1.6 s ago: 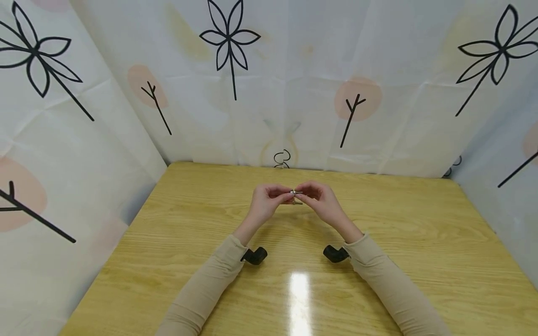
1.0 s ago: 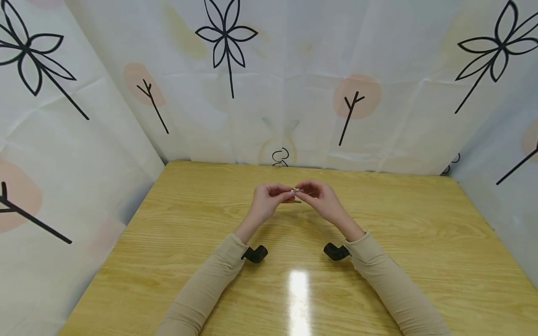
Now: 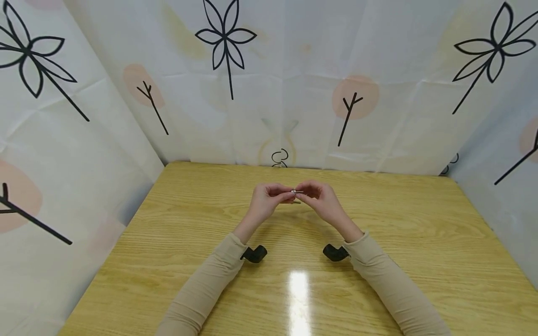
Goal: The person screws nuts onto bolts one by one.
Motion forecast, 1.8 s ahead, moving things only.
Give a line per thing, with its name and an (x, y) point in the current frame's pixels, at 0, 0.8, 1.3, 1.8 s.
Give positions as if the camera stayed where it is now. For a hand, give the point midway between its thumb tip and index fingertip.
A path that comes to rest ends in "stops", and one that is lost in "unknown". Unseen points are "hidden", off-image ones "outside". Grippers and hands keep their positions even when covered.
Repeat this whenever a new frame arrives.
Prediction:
silver bolt with nut: (296, 192) (297, 202) (297, 209) (297, 212)
left hand: (293, 193) (292, 202) (293, 209) (292, 210)
right hand: (295, 193) (299, 201) (301, 209) (300, 211)

